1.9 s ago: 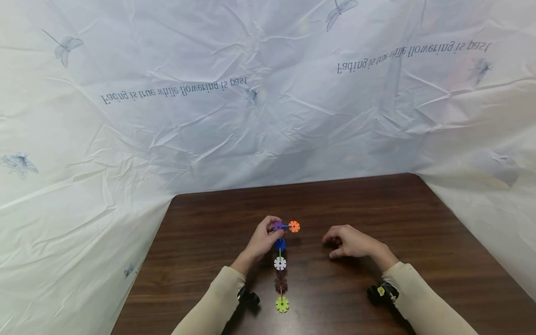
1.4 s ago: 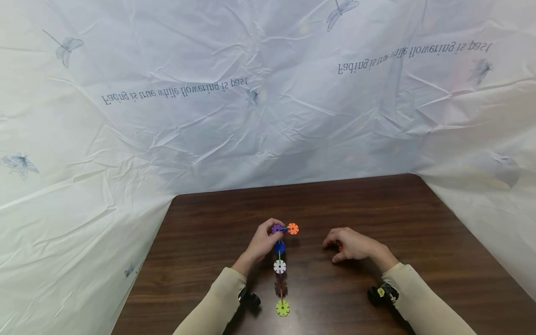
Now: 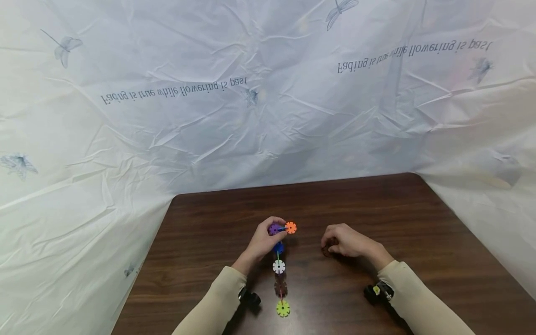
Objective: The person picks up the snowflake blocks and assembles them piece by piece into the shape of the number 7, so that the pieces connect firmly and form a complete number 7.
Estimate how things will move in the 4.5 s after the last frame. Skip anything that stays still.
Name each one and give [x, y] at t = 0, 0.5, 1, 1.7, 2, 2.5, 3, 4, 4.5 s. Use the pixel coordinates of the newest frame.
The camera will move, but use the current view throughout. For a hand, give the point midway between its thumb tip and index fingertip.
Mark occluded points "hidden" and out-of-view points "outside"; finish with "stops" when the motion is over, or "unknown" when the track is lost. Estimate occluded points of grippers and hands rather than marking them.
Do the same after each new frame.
dark brown snowflake block: [325, 250] [318, 243] [313, 235] [306, 230] [304, 229] [301, 227] stops
right hand: [328, 251] [321, 243] [316, 236] [310, 230] [309, 230] [306, 228] stops

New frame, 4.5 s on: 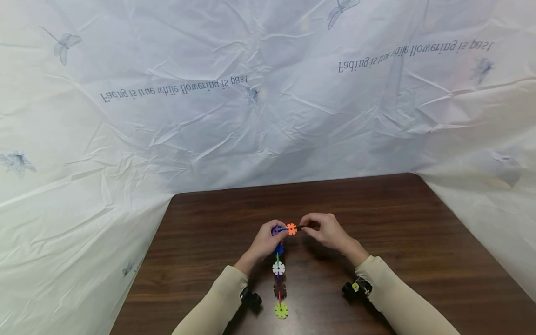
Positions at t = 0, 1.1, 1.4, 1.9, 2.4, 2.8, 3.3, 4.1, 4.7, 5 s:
right hand: [303, 229] [311, 227] [316, 229] [323, 232] [329, 237] [332, 241] [337, 248] [342, 253] stops

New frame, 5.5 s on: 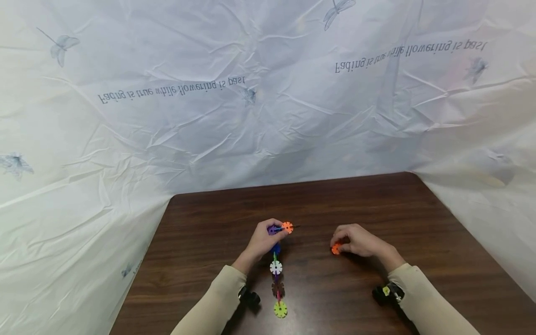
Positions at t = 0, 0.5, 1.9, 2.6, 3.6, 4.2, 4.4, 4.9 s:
orange snowflake block: [337, 248] [327, 241] [310, 227] [306, 226] [304, 227] [304, 228] stops
right hand: [337, 251] [328, 242] [313, 227] [310, 225] [307, 226] stops

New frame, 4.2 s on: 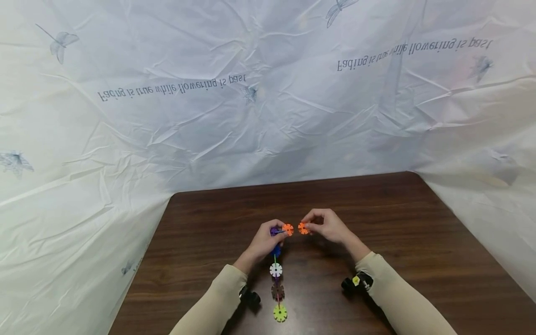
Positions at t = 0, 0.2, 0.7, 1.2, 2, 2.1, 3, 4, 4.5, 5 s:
dark brown snowflake block: [296, 228] [296, 228] [297, 231] [296, 237] [297, 240] [297, 240] [296, 239] [297, 238] [283, 230] [271, 230]
orange snowflake block: [304, 228] [304, 228] [304, 231] [303, 236] [304, 239] [304, 239] [304, 238] [304, 237] [290, 229] [277, 226]
left hand: [290, 234] [290, 234] [288, 237] [285, 241] [285, 243] [285, 242] [277, 242] [284, 291] [284, 280] [286, 280]
right hand: [306, 226] [306, 227] [307, 229] [306, 234] [308, 236] [308, 236] [327, 226] [345, 238] [352, 244] [358, 250]

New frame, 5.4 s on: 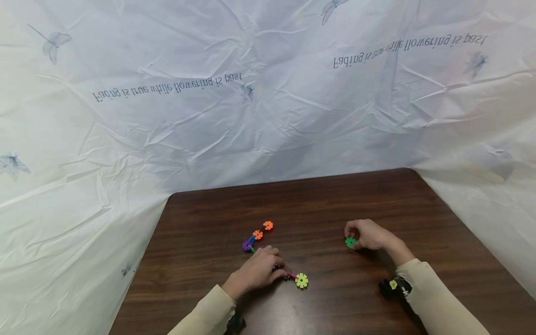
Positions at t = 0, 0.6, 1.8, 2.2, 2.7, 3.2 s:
dark brown snowflake block: [263, 230] [245, 236] [241, 240] stops
orange snowflake block: [268, 225] [247, 230] [242, 233] [241, 233] stops
green snowflake block: [351, 242] [329, 244] [308, 248] [307, 247] [303, 243] [303, 242]
left hand: [288, 275] [285, 264] [284, 260] [284, 259] [282, 253] [283, 252]
right hand: [353, 245] [333, 246] [313, 248] [311, 248] [309, 244] [308, 243]

